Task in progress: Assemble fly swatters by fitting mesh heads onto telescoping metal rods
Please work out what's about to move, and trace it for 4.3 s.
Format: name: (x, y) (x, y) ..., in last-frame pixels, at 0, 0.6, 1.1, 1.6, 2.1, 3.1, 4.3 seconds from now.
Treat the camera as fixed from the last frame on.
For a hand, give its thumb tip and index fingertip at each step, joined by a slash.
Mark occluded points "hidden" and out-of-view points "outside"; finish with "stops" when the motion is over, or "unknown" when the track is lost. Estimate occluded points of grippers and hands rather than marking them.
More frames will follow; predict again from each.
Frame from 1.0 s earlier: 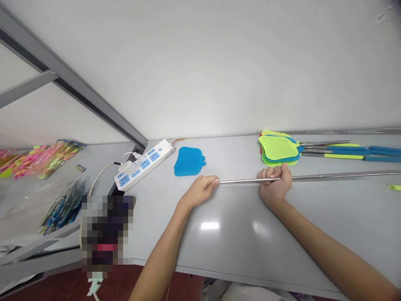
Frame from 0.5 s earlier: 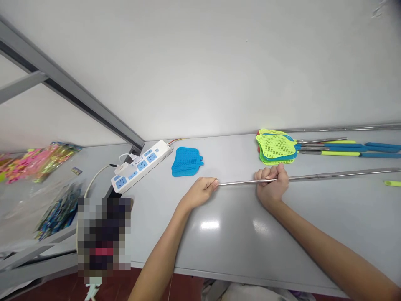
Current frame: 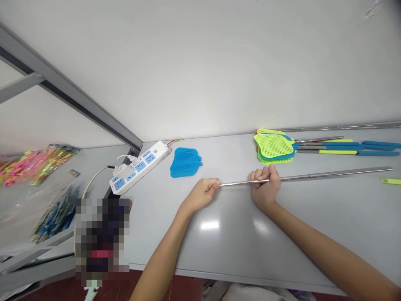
left hand: (221, 182)/(213, 193) (225, 186)/(221, 196) (228, 187)/(221, 199) (222, 182)/(219, 188) (226, 186)/(221, 197) (226, 183)/(219, 194) (235, 188)/(224, 199)
right hand: (273, 165)/(266, 182) (275, 163)/(267, 180) (272, 169)/(263, 186) (261, 166)/(254, 180) (267, 167)/(260, 183) (262, 165)/(257, 180) (260, 171)/(254, 189)

